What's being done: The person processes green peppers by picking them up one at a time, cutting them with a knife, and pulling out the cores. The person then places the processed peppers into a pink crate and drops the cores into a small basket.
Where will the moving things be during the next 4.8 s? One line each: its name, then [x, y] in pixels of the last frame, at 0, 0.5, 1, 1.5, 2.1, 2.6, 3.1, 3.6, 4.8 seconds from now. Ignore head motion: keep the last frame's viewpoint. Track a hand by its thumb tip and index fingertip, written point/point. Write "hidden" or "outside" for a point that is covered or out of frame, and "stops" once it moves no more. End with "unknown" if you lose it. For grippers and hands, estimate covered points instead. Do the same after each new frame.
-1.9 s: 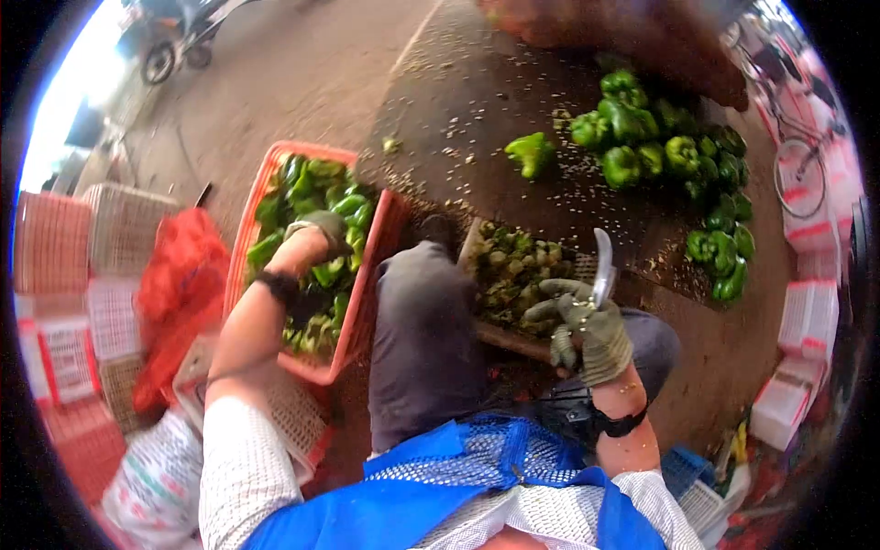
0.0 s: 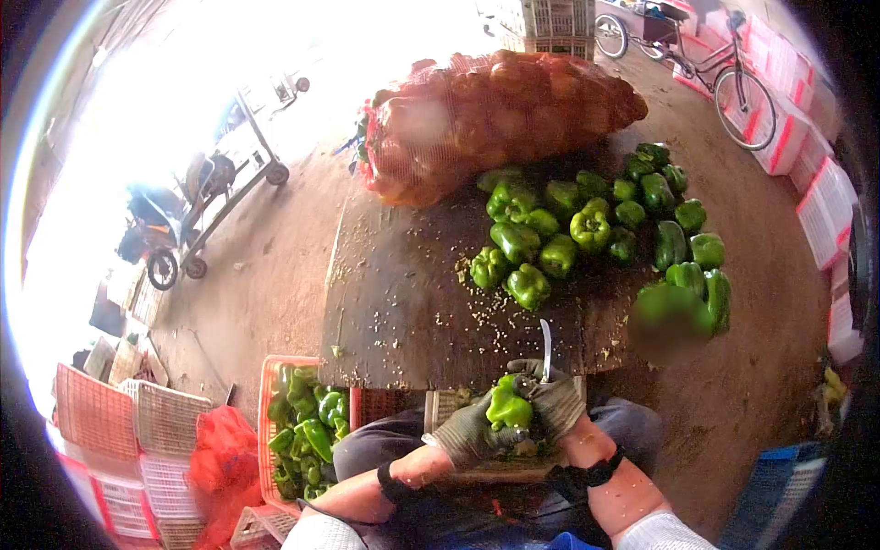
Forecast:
curved knife: [546, 355] [532, 365] [512, 375] [543, 351] [529, 355] [475, 380] [531, 361] [556, 378] [516, 381]
light green pepper piece: [509, 406] [505, 391] [509, 405] [492, 392] [421, 411] [295, 381] hidden hidden hidden
large green pepper: [516, 241] [516, 241] [516, 241] [516, 241] [516, 241] [516, 241] [516, 241] [522, 254] [498, 356]
left hand: [502, 397]/[517, 394] [504, 393]/[519, 392] [511, 444]/[525, 431] [462, 436]/[485, 405] [422, 434]/[414, 419] [314, 383]/[312, 379] [369, 330]/[368, 297] [514, 270]/[539, 237] [518, 397]/[489, 336]
right hand: [514, 382]/[509, 368] [505, 416]/[503, 374] [499, 440]/[494, 395] [515, 393]/[505, 372] [532, 386]/[498, 380] [464, 409]/[457, 394] [502, 387]/[495, 381] [536, 405]/[536, 385] [485, 423]/[481, 399]

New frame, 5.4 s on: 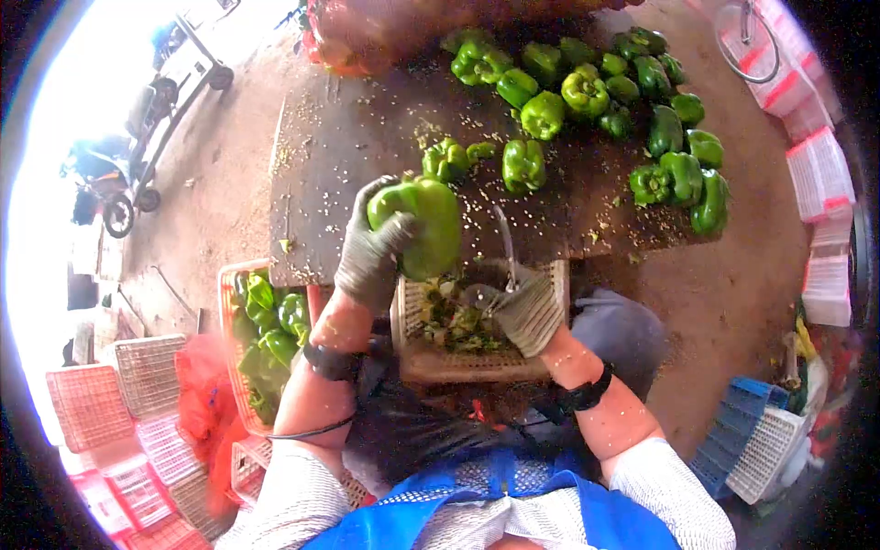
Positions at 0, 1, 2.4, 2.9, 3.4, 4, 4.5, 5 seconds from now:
curved knife: [506, 245] [501, 273] [486, 221] [501, 234] [481, 257] [531, 221] [520, 227] [541, 222]
large green pepper: [418, 225] [464, 291] [484, 271] [481, 264] [472, 256] [445, 237] [474, 253] [479, 245]
left hand: [414, 218]/[397, 177] [424, 284]/[453, 266] [284, 300]/[259, 292] [310, 285]/[321, 279] [479, 239]/[495, 240] [438, 259]/[424, 221] [471, 259]/[472, 245] [479, 255]/[492, 230]
right hand: [465, 294]/[470, 273] [471, 340]/[483, 273] [472, 309]/[483, 262] [469, 304]/[478, 260] [481, 284]/[499, 239] [474, 288]/[498, 222] [475, 292]/[493, 218] [485, 280]/[510, 214]

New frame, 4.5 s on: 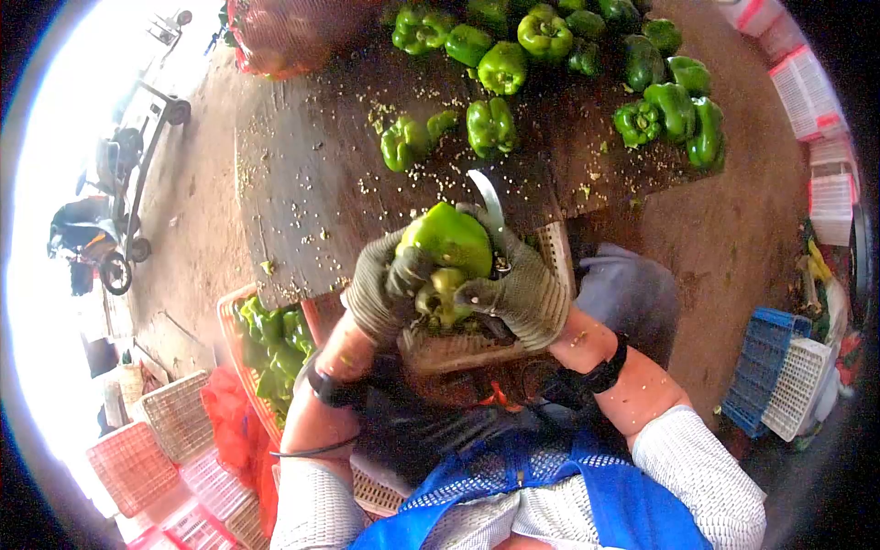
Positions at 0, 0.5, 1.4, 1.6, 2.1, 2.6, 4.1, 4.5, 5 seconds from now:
curved knife: [490, 206] [514, 195] [503, 204] [501, 207] [523, 198] [539, 194] [429, 306] [379, 274] [505, 185]
large green pepper: [447, 243] [449, 234] [460, 249] [475, 264] [493, 258] [494, 244] [279, 366] [263, 317] hidden
seedy pepper core: hidden hidden hidden hidden [405, 260] [389, 202] stops
left hand: [436, 260]/[440, 236] [435, 261]/[458, 216] [475, 296]/[471, 247] [485, 307]/[480, 258] [388, 273]/[423, 232] [367, 203]/[356, 182] [274, 366]/[252, 366] [302, 335]/[277, 336] [289, 265]/[289, 262]
right hand: [448, 296]/[459, 200] [459, 277]/[478, 191] [464, 279]/[467, 217] [476, 283]/[469, 228] [502, 279]/[490, 238] [505, 259]/[504, 250] [414, 333]/[412, 317] [370, 304]/[377, 296] [467, 232]/[453, 228]

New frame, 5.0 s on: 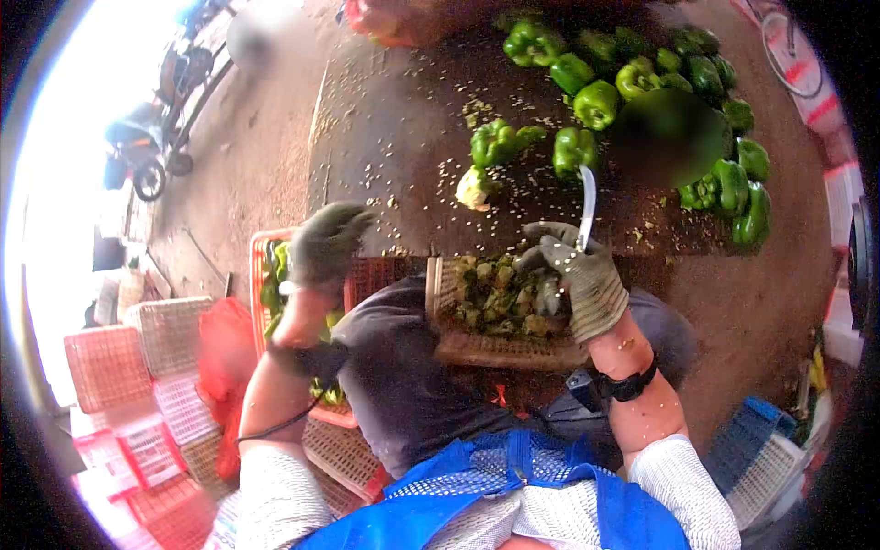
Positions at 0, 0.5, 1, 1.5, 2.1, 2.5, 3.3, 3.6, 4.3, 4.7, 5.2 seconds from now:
curved knife: [587, 209] [644, 196] [575, 218] [535, 217] [517, 248] [530, 243] [555, 234] [549, 227] [565, 196] [550, 216] [533, 236]
lobed green pepper: [494, 143] [494, 143] [494, 143] [494, 143] [494, 143] [494, 143] [509, 233] [514, 226] [507, 230] [504, 201] [465, 180]
seedy pepper core: [477, 187] [478, 207] [538, 246] [489, 260] [499, 293] [484, 300] hidden hidden hidden hidden hidden
left hand: [362, 218]/[360, 216] [480, 204]/[479, 205] [536, 237]/[538, 229] [447, 213]/[477, 234] [300, 289]/[307, 287] [372, 184]/[356, 155] [524, 240]/[513, 195] [540, 257]/[526, 193] [524, 272]/[506, 231] [529, 213]/[501, 175] [428, 164]/[458, 160]
right hand: [546, 238]/[531, 231] [606, 221]/[599, 203] [530, 259]/[535, 226] [485, 279]/[488, 242] [507, 314]/[502, 291] [476, 307]/[474, 282] [526, 289]/[523, 270] [513, 287]/[505, 260] [541, 271]/[532, 249] [497, 254]/[490, 233] [497, 286]/[501, 273]

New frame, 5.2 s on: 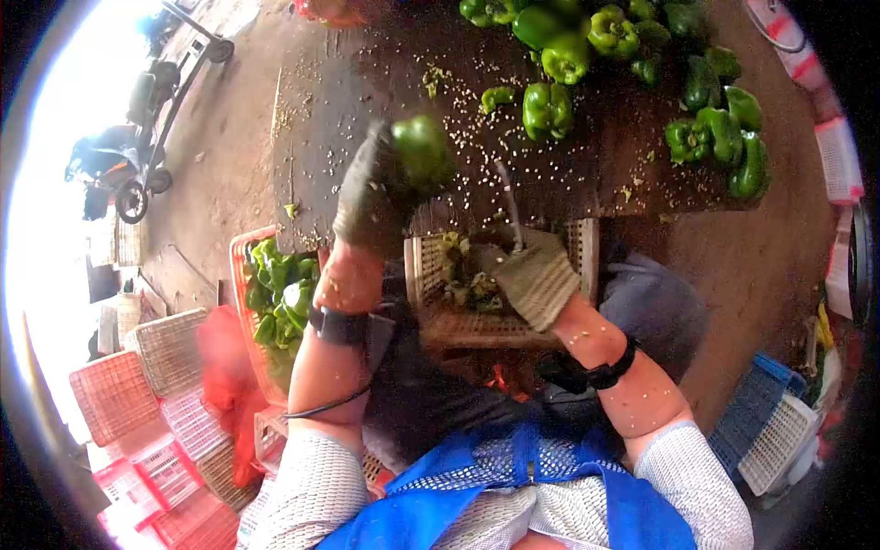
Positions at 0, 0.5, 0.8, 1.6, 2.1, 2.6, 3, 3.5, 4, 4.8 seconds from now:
curved knife: [510, 203] [515, 199] [518, 210] [561, 167] [560, 162] [550, 170] [500, 217] [481, 230] [523, 193] [506, 210]
lobed green pepper: [419, 150] [483, 226] [471, 261] [496, 230] [497, 225] [521, 220] [472, 265] [467, 268] [453, 246] [476, 269]
left hand: [373, 138]/[410, 128] [501, 261]/[483, 201] [453, 264]/[474, 240] [447, 269]/[453, 180] [402, 193]/[484, 222] [230, 414]/[244, 400] [273, 470]/[259, 462] [460, 250]/[461, 273] [431, 255]/[456, 229] [470, 299]/[487, 283]
right hand: [476, 263]/[479, 249] [473, 270]/[499, 207] [479, 297]/[486, 237] [538, 250]/[524, 228] [550, 243]/[530, 237] [556, 256]/[528, 238] [518, 297]/[500, 270] [457, 282]/[454, 244] [471, 296]/[470, 206] [478, 291]/[468, 252]

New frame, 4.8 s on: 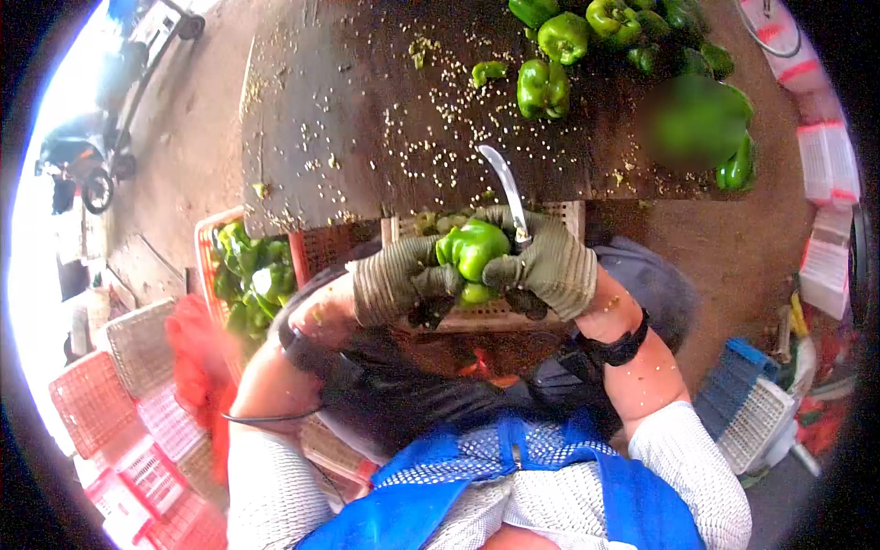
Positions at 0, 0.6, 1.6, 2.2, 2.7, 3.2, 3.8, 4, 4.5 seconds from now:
curved knife: [509, 191] [492, 187] [470, 207] [600, 175] [600, 171] [569, 191] [565, 195] [574, 186] [509, 226]
lobed green pepper: [473, 254] [463, 259] [221, 297] hidden hidden hidden hidden hidden hidden
large green bell pepper: outside outside outside outside outside outside [532, 53] [501, 63] [487, 208]
light green bell pepper: [562, 37] [562, 37] [562, 37] [562, 37] [562, 37] [584, 58] [638, 92] stops
small green bell pepper: [532, 10] [532, 10] [532, 10] [532, 10] [532, 10] [545, 26] [595, 72] [599, 80] [599, 80]
left hand: [469, 287]/[482, 268] [468, 243]/[484, 230] [239, 302]/[236, 303] [343, 134]/[330, 77] outside outside [536, 51]/[539, 35] [510, 53]/[488, 28] [494, 254]/[484, 169]
right hand: [480, 279]/[464, 235] [459, 286]/[471, 232] [438, 272]/[446, 246] [543, 231]/[537, 216] [573, 209]/[560, 197] [536, 241]/[533, 216] [539, 231]/[533, 213] [543, 228]/[536, 214] [476, 293]/[465, 250]

